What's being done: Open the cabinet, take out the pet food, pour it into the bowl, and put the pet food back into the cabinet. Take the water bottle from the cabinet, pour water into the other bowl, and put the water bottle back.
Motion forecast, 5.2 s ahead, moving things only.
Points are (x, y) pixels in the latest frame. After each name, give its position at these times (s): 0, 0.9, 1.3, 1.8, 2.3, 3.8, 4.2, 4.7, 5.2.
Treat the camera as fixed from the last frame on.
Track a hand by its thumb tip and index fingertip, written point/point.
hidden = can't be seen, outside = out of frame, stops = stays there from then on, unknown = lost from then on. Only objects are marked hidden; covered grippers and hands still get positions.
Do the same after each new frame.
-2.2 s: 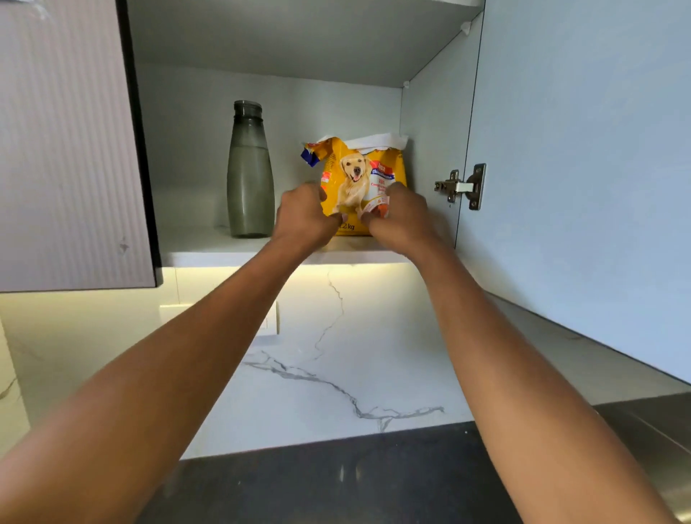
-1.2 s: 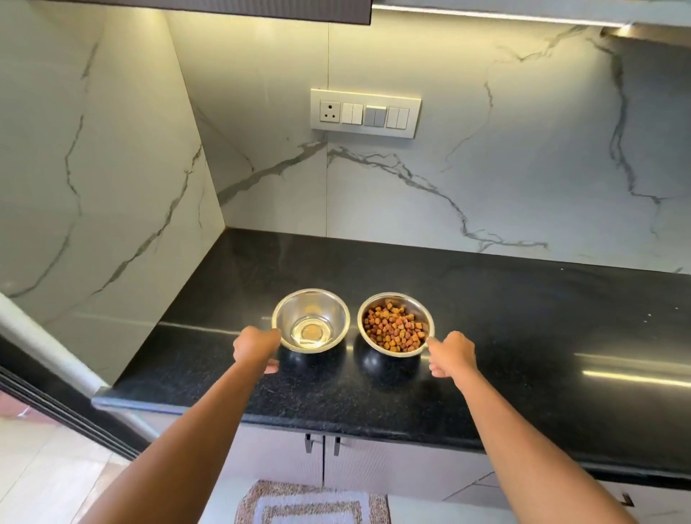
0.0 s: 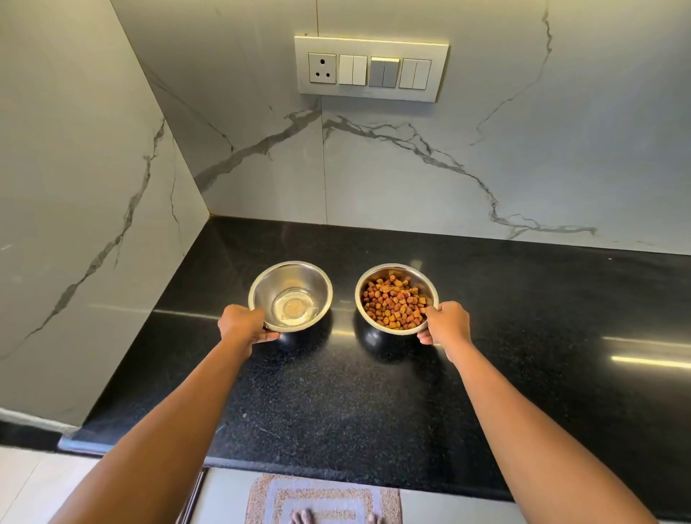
green translucent water bottle: outside outside outside outside outside (343, 344) (336, 351) (338, 351) (342, 351)
left hand: (263, 318)/(263, 320) (316, 243)/(305, 224) outside outside outside (230, 337)/(244, 324) (228, 341)/(254, 327) (226, 339)/(254, 326) (223, 340)/(252, 327)
right hand: (433, 309)/(429, 318) (444, 245)/(459, 235) outside outside outside (312, 362)/(344, 320) (299, 365)/(329, 340) (299, 362)/(327, 340) (305, 363)/(332, 342)

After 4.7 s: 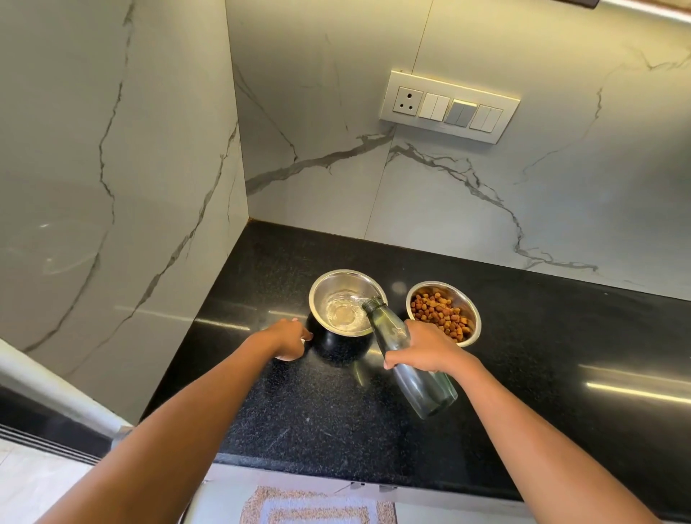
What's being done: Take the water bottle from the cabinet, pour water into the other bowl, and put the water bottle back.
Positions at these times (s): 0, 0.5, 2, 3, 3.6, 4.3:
green translucent water bottle: (408, 359) (413, 359) (421, 366) (420, 366) (413, 360) (467, 301)
left hand: (289, 342)/(309, 331) (287, 342)/(309, 332) (287, 343)/(310, 333) (285, 343)/(309, 335) (288, 343)/(312, 334) (397, 274)/(408, 269)
right hand: (383, 366)/(399, 348) (390, 367)/(404, 349) (395, 372)/(408, 357) (394, 371)/(406, 359) (387, 365)/(400, 349) (436, 307)/(465, 271)

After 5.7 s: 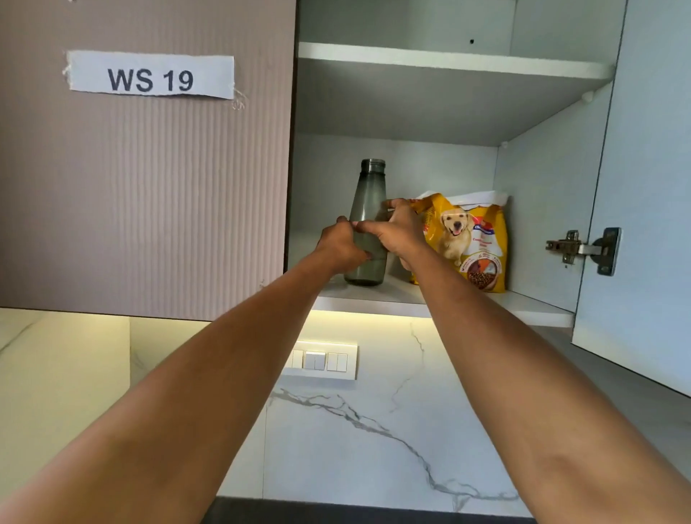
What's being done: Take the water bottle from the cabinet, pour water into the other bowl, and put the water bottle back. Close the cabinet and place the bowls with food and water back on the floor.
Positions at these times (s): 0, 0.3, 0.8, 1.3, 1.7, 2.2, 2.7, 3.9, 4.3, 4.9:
left hand: (373, 254)/(355, 228) (368, 256)/(353, 231) (354, 264)/(340, 230) (352, 290)/(345, 253) (332, 400)/(330, 357) outside outside outside outside outside
right hand: (349, 222)/(381, 204) (349, 224)/(382, 207) (363, 233)/(393, 209) (377, 278)/(392, 255) (394, 395)/(400, 378) outside outside outside outside outside

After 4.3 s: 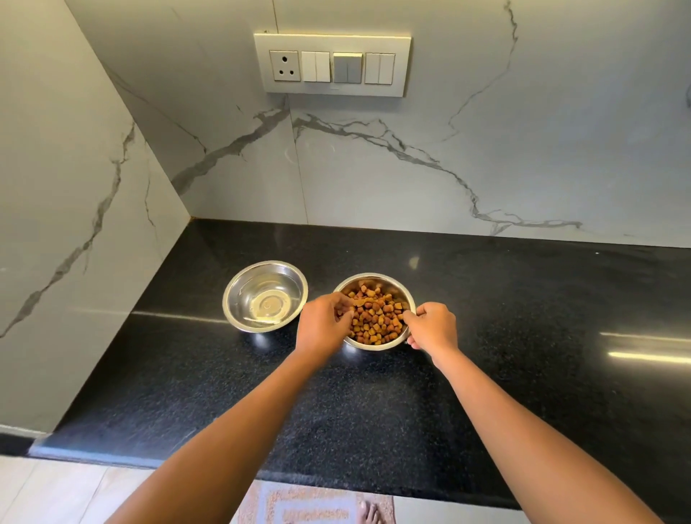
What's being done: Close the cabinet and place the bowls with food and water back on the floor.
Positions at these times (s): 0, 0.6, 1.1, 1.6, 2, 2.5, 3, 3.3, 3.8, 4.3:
left hand: (351, 312)/(351, 304) (347, 307)/(350, 293) (498, 215)/(519, 158) unknown
right hand: (409, 313)/(411, 322) (421, 330)/(432, 326) (634, 393)/(658, 330) unknown

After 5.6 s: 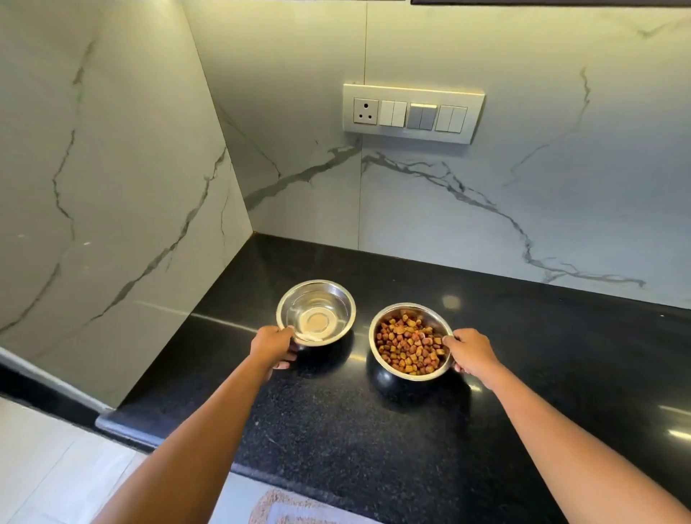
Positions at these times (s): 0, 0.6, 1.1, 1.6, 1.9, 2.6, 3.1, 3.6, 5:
steel water bowl: (316, 312) (311, 318) (253, 366) outside outside outside outside outside outside
steel bowl of kibble: (411, 341) (407, 338) (361, 349) (232, 429) (113, 520) outside outside outside outside
left hand: (290, 331)/(297, 343) (284, 338)/(292, 343) (221, 402)/(234, 404) outside outside outside outside outside outside
right hand: (449, 339)/(449, 355) (444, 336)/(447, 350) (400, 339)/(403, 356) (277, 407)/(283, 431) (170, 486)/(164, 515) outside outside outside outside

